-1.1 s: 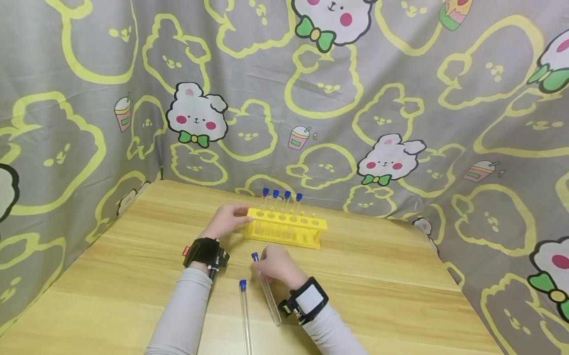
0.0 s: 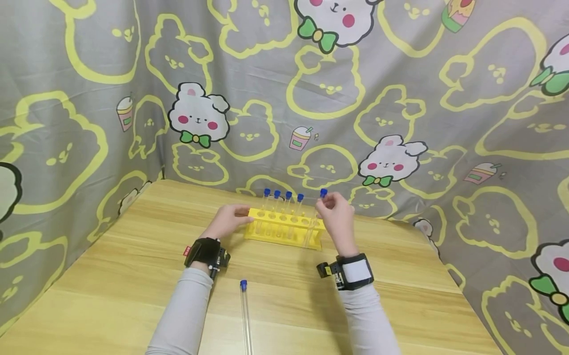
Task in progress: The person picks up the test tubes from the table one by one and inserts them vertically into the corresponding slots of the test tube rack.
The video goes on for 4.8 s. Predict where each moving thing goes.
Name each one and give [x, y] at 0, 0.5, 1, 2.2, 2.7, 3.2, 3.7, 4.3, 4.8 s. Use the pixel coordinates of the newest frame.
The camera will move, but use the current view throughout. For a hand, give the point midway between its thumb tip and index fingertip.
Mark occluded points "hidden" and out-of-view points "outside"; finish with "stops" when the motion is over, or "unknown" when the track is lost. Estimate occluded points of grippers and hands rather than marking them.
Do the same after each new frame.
clear test tube with blue cap: [315, 218] [320, 204] [312, 214] [308, 218] stops
right hand: [325, 202] [333, 190] [323, 201] [316, 206] [319, 206] [286, 234] [259, 275] [251, 300] [255, 306]

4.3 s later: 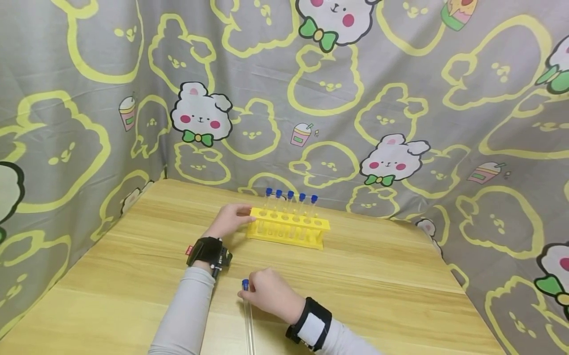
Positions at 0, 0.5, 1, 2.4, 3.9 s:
clear test tube with blue cap: [249, 319] [255, 320] [268, 305] [333, 209] hidden
right hand: [252, 297] [256, 303] [264, 290] [343, 199] unknown

